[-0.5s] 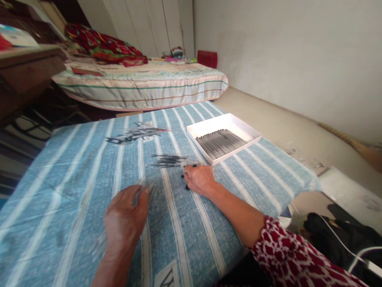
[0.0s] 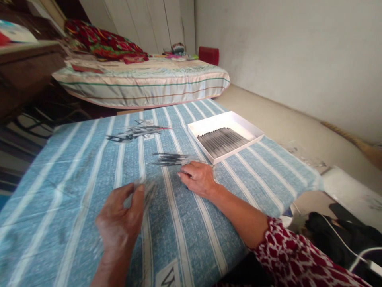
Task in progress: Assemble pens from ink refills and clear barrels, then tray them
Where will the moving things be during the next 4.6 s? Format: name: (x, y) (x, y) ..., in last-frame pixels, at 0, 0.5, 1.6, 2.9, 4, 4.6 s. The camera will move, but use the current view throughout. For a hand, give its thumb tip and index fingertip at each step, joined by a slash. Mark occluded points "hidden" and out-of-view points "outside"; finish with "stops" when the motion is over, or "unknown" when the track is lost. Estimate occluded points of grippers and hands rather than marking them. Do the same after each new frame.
clear pen barrel: hidden hidden (161, 195) (151, 205) (132, 205) (139, 208)
right hand: (180, 173)/(182, 175) (176, 177)/(178, 177) (174, 192)/(174, 188) (182, 171)/(182, 173) (172, 174)/(172, 175) (171, 175)/(168, 176)

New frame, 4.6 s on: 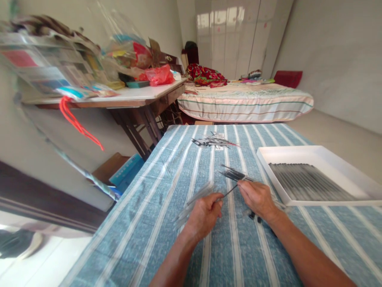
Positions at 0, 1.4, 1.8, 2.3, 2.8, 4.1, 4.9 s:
clear pen barrel: (214, 203) (217, 199) (222, 199) (222, 200) (221, 201) (222, 209) (224, 205)
small black end plug: hidden (236, 191) (231, 192) (229, 194) (228, 196) hidden hidden
left hand: (223, 203)/(229, 196) (225, 198)/(227, 191) (228, 201)/(231, 195) (228, 201)/(230, 196) (229, 201)/(234, 205) (228, 212)/(228, 216) (225, 207)/(230, 215)
right hand: (242, 187)/(237, 185) (238, 191)/(237, 191) (233, 191)/(230, 191) (232, 193)/(229, 194) (230, 195)/(227, 196) (228, 204)/(235, 214) (228, 202)/(231, 209)

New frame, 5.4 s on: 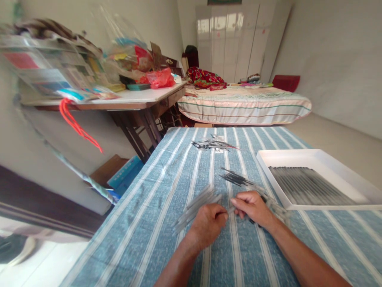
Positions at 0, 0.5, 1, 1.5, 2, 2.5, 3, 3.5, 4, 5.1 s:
clear pen barrel: (229, 211) (229, 212) (230, 211) (216, 205) (208, 195) (209, 195) (210, 197) (209, 197) (211, 197) (283, 171)
small black end plug: hidden hidden hidden (215, 182) (196, 183) (190, 186) (191, 187) (191, 187) (192, 187) (274, 157)
left hand: (227, 216)/(229, 224) (229, 218)/(229, 225) (229, 218)/(230, 226) (223, 200)/(217, 204) (215, 193)/(213, 192) (212, 191)/(211, 194) (212, 192)/(212, 196) (212, 192)/(211, 196) (213, 193)/(212, 196) (220, 202)/(220, 202)
right hand: (231, 200)/(239, 215) (230, 200)/(237, 214) (233, 196)/(239, 211) (247, 205)/(250, 206) (248, 217)/(248, 217) (232, 212)/(236, 211) (230, 210)/(235, 210) (228, 209)/(227, 210) (227, 210)/(228, 213) (289, 179)/(290, 184)

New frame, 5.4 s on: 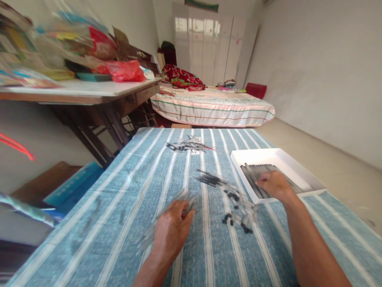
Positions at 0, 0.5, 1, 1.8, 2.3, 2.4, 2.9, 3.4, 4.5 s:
clear pen barrel: hidden hidden hidden (190, 209) (182, 203) (181, 203) (179, 204) (180, 205) (177, 203)
black ink refill: hidden hidden hidden (209, 185) (209, 188) (209, 191) (205, 191) (204, 192) hidden
left hand: (190, 209)/(190, 211) (186, 212)/(186, 210) (183, 214)/(185, 219) (194, 213)/(194, 215) (184, 207)/(186, 209) (183, 207)/(184, 209) (178, 208)/(180, 211) (180, 211)/(181, 216) (184, 202)/(182, 197)
right hand: (257, 182)/(259, 186) (255, 182)/(259, 188) (255, 180)/(259, 186) (222, 193)/(222, 195) (223, 194)/(223, 195) (223, 195)/(223, 195) (220, 189)/(218, 188) (219, 187)/(218, 187) (229, 221)/(228, 227)

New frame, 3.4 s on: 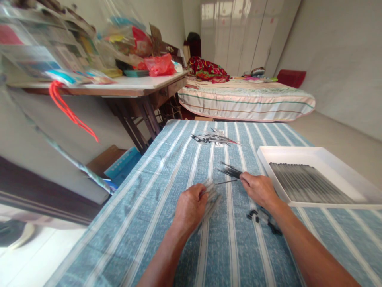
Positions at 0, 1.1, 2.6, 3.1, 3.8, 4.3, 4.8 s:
clear pen barrel: (205, 190) (205, 187) (220, 199) stops
left hand: (206, 195)/(206, 199) (212, 188)/(209, 183) (224, 204)/(230, 202) stops
right hand: (243, 179)/(241, 179) (253, 213)/(251, 219) (234, 194)/(233, 191) (232, 195)/(232, 198) (229, 193)/(235, 202) stops

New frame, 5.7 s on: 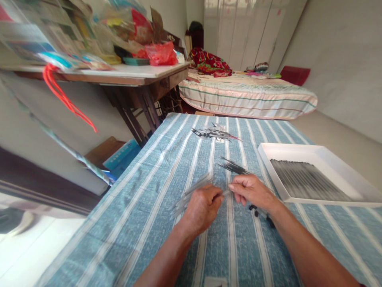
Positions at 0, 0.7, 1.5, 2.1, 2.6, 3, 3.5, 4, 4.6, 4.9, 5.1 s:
clear pen barrel: (223, 194) (210, 184) (209, 188) (207, 183) (205, 182) (204, 181) (205, 182) (206, 181) (262, 161) (294, 170) (290, 174)
small black end plug: hidden (213, 170) (206, 168) (195, 168) (187, 168) (183, 166) (187, 169) (191, 168) (247, 146) hidden hidden
left hand: (222, 198)/(224, 205) (215, 185)/(211, 191) (215, 183)/(210, 188) (213, 180)/(210, 180) (207, 177)/(205, 179) (203, 175)/(202, 178) (209, 178)/(207, 180) (212, 178)/(210, 181) (221, 186)/(217, 182) (217, 195)/(217, 201) (216, 198)/(214, 203)
right hand: (229, 187)/(238, 198) (248, 190)/(253, 193) (256, 194)/(256, 198) (247, 199)/(249, 201) (229, 201)/(226, 204) (228, 201)/(226, 204) (222, 198)/(222, 199) (221, 196)/(224, 202) (268, 174)/(268, 178) (297, 178)/(301, 184) (292, 179)/(298, 186)

